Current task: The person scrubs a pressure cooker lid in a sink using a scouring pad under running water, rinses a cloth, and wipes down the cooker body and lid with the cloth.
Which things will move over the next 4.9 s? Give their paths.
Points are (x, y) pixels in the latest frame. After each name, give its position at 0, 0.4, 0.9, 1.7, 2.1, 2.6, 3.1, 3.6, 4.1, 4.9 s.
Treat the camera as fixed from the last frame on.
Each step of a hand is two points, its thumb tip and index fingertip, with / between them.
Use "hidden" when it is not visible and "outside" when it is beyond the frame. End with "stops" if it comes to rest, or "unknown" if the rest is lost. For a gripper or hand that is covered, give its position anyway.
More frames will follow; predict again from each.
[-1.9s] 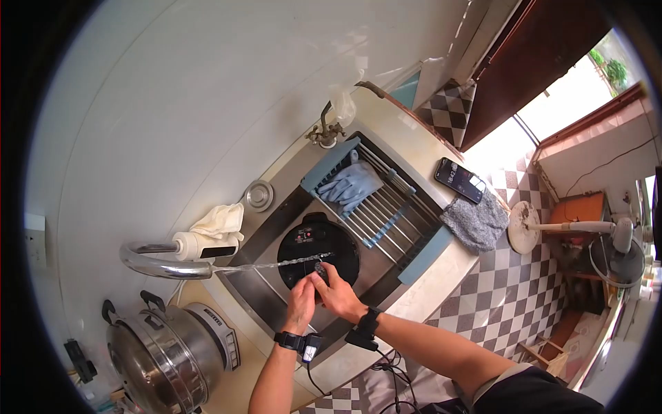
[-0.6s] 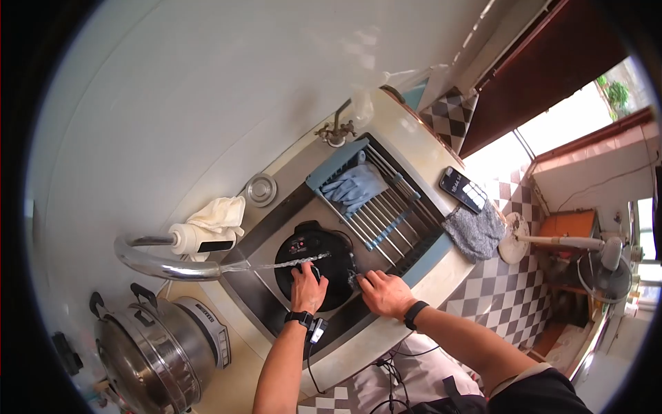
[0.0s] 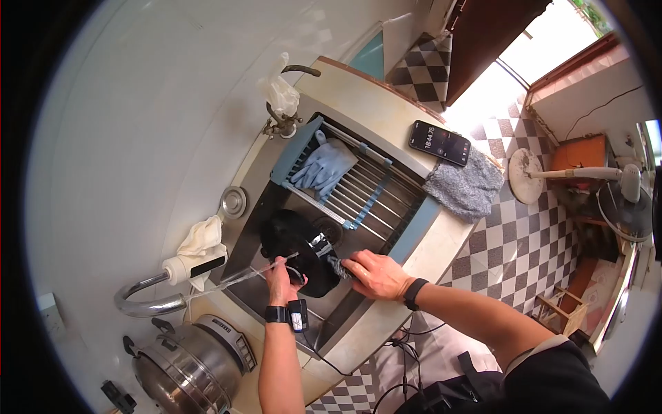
black pressure cooker lid: (301, 255) (300, 270) (294, 267) (293, 270) (292, 268) (299, 263) (304, 251) (304, 257) (295, 262) (299, 263)
steel wool scouring pad: (339, 268) (332, 272) (311, 247) (335, 267) (339, 262) (342, 257) (341, 259) (342, 240) (326, 241) (338, 260)
left hand: (284, 256)/(280, 257) (298, 276)/(283, 273) (314, 273)/(285, 265) (318, 280)/(290, 265) (315, 293)/(308, 266) (312, 287)/(314, 273) (315, 249)/(304, 234) (312, 266)/(298, 246) (310, 268)/(296, 253) (304, 245)/(294, 266)
right hand: (351, 282)/(342, 263) (341, 277)/(335, 268) (317, 258)/(310, 250) (340, 271)/(333, 264) (349, 278)/(344, 264) (352, 277)/(349, 260) (353, 276)/(351, 264) (342, 252)/(344, 245) (329, 250)/(332, 248) (351, 275)/(341, 255)

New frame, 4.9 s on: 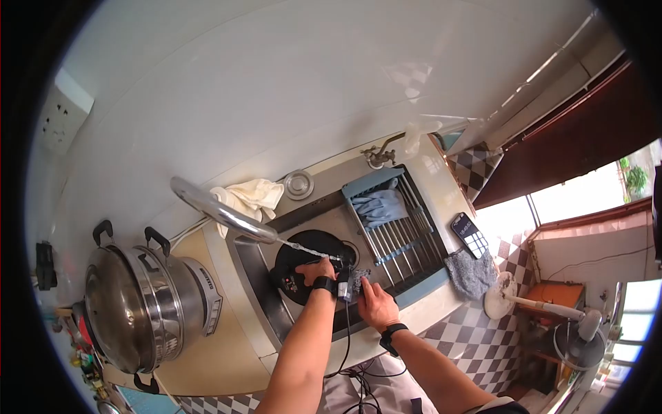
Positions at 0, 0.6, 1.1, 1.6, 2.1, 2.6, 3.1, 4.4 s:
black pressure cooker lid: (311, 267) (302, 295) (309, 285) (313, 285) (326, 271) stops
steel wool scouring pad: (359, 280) (354, 288) (306, 313) (318, 308) (344, 289) (322, 270) (318, 287) (305, 264)
left hand: (327, 255)/(305, 267) (283, 296)/(296, 293) (281, 296)/(282, 290) (296, 303)/(288, 275) (294, 283)/(296, 270) (301, 294)/(288, 276) (301, 298)/(285, 279) (303, 301)/(298, 282)
right hand: (362, 297)/(364, 278) (358, 297)/(359, 282) (315, 326)/(313, 313) (326, 323)/(322, 306) (347, 300)/(349, 293) (323, 269)/(327, 261) (324, 287)/(324, 280) (308, 269)/(309, 255)

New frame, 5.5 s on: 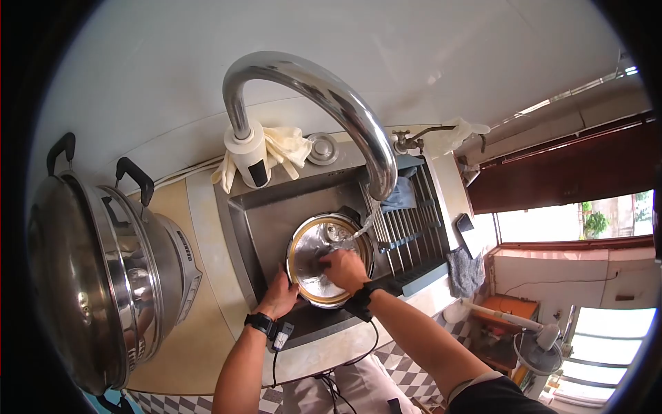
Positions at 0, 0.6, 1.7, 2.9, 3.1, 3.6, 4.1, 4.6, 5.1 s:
steel wool scouring pad: (322, 262) (326, 254) (305, 271) (318, 275) (317, 284) (314, 270) (325, 256) (349, 273) (386, 274)
left hand: (298, 282)/(293, 264) (300, 282)/(286, 260) (299, 284)/(283, 258) (298, 285)/(282, 261) (297, 286)/(282, 262) (300, 280)/(294, 261) (302, 282)/(296, 262) (296, 278)/(295, 269) (297, 264)/(287, 259)
right hand: (328, 266)/(324, 256) (334, 263)/(330, 250) (311, 276)/(307, 265) (328, 284)/(324, 276) (327, 290)/(323, 283) (323, 273)/(320, 266) (322, 266)/(320, 256) (354, 288)/(347, 272) (383, 294)/(386, 277)

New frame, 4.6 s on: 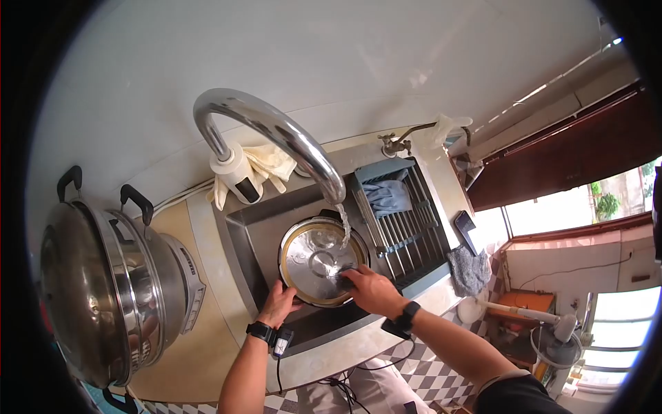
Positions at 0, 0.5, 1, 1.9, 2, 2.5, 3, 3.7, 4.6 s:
black pressure cooker lid: (323, 262) (323, 260) (326, 244) (319, 262) (318, 263) (316, 263) (316, 271) (321, 270) (322, 270)
steel wool scouring pad: (345, 279) (373, 279) (371, 279) (369, 280) (369, 280) (370, 277) (338, 280) (326, 281) (348, 239)
left hand: (295, 287)/(295, 279) (296, 273)/(287, 269) (287, 265)/(272, 242) (280, 275)/(272, 262) (282, 278)/(275, 265) (286, 281)/(276, 268) (287, 284)/(277, 270) (297, 290)/(276, 265) (297, 289)/(273, 267)
right hand: (351, 294)/(343, 279) (381, 298)/(382, 280) (384, 298)/(385, 283) (382, 299)/(383, 284) (382, 300)/(383, 284) (375, 291)/(374, 276) (348, 277)/(349, 275) (336, 284)/(330, 270) (339, 251)/(351, 235)

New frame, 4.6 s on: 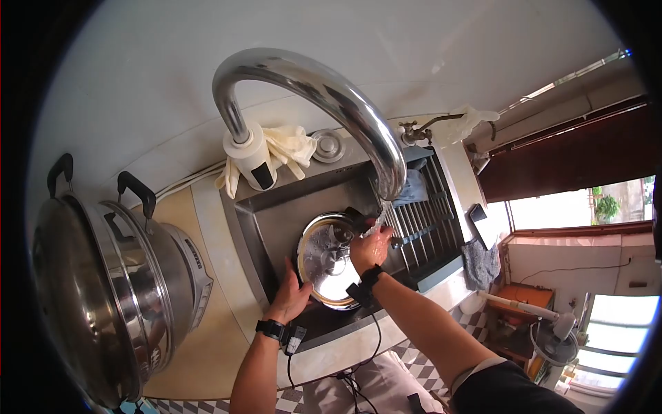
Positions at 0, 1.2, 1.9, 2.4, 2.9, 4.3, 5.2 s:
black pressure cooker lid: (336, 261) (339, 260) (345, 258) (345, 258) (340, 257) (391, 254) (362, 244)
steel wool scouring pad: (361, 228) (388, 260) (427, 245) stops
left hand: (311, 281)/(285, 257) (312, 280)/(289, 259) (302, 187)/(292, 176) (320, 219)/(313, 192) (330, 295)/(332, 289) (253, 390)/(234, 366) outside
right hand: (355, 241)/(367, 225) (395, 271)/(397, 255) (423, 284)/(427, 271) (427, 282)/(433, 273) (428, 282)/(436, 270) (407, 277)/(412, 257) (367, 276)/(397, 250)

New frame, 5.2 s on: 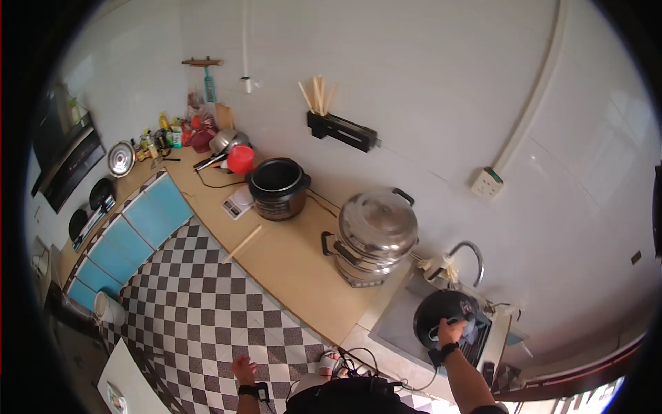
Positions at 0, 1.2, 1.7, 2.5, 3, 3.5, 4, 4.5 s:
black pressure cooker lid: (444, 320) (439, 329) (432, 327) (322, 308) (317, 293) (312, 279) stops
gray cloth: (473, 393) (473, 393) (473, 393) (473, 393) (473, 393) (473, 393) (474, 390) (484, 383)
left hand: (244, 358)/(242, 354) (241, 403)/(237, 398) (235, 401)/(229, 399) (217, 378)/(219, 376) unknown
right hand: (444, 320)/(458, 320) (444, 321)/(456, 319) (437, 319)/(450, 319) (322, 305)/(329, 292) unknown

